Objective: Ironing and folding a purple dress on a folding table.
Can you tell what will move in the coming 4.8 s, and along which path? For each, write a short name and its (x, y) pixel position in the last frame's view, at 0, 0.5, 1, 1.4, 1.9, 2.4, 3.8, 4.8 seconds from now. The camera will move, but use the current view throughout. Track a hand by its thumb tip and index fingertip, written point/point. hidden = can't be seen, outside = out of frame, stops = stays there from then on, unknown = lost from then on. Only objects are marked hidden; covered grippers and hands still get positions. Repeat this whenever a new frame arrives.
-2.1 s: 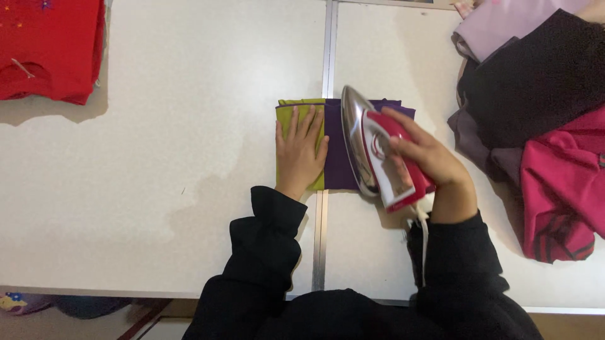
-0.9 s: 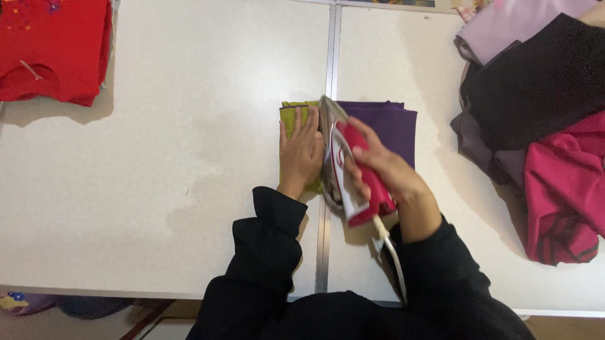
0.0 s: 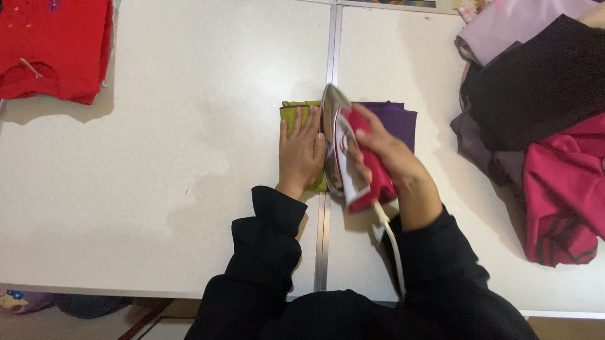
red and white iron: (354, 153) (389, 177) (389, 167) (359, 157) (359, 172) (387, 161) (404, 141) (370, 155)
left hand: (320, 134)/(317, 106) (321, 136)/(317, 109) (321, 135)/(318, 108) (322, 135)/(319, 107) (322, 133)/(319, 106) (337, 142)/(326, 110) (339, 146)/(326, 112) (332, 138)/(313, 106)
right hand: (360, 133)/(353, 106) (397, 165)/(393, 135) (400, 151)/(392, 122) (359, 138)/(353, 111) (358, 156)/(350, 127) (396, 148)/(392, 119) (415, 122)/(409, 98) (373, 133)/(362, 110)

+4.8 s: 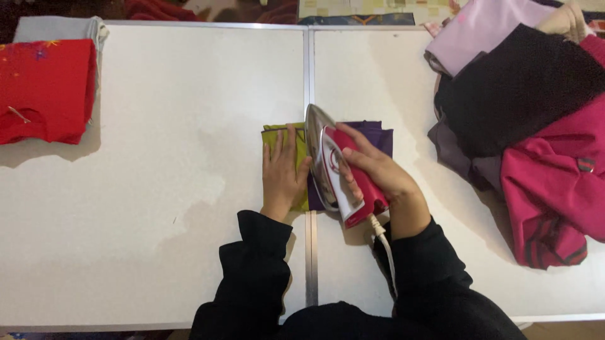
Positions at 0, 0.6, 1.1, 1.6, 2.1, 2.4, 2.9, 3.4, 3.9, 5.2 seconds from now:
red and white iron: (343, 170) (358, 185) (386, 167) (397, 193) (460, 157) (462, 161) (455, 184) (462, 185) stops
folded purple and green dress: (327, 166) (327, 166) (327, 166) (327, 166) (327, 166) (327, 166) (327, 166) (327, 166) (327, 166) (191, 185)
left hand: (310, 155)/(291, 125) (308, 154)/(299, 128) (310, 154)/(312, 135) (313, 156)/(309, 133) (313, 156)/(310, 134) (313, 156)/(310, 134) (314, 156)/(311, 134) (313, 156)/(310, 133) (314, 162)/(308, 139) (169, 183)/(176, 166)
right hand: (346, 149)/(336, 126) (362, 167)/(355, 142) (401, 147)/(392, 125) (413, 182)/(408, 156) (466, 174)/(487, 151) (473, 175)/(489, 154) (459, 175)/(480, 140) (353, 128)/(362, 95) (365, 144)/(375, 122) (374, 143)/(378, 123)

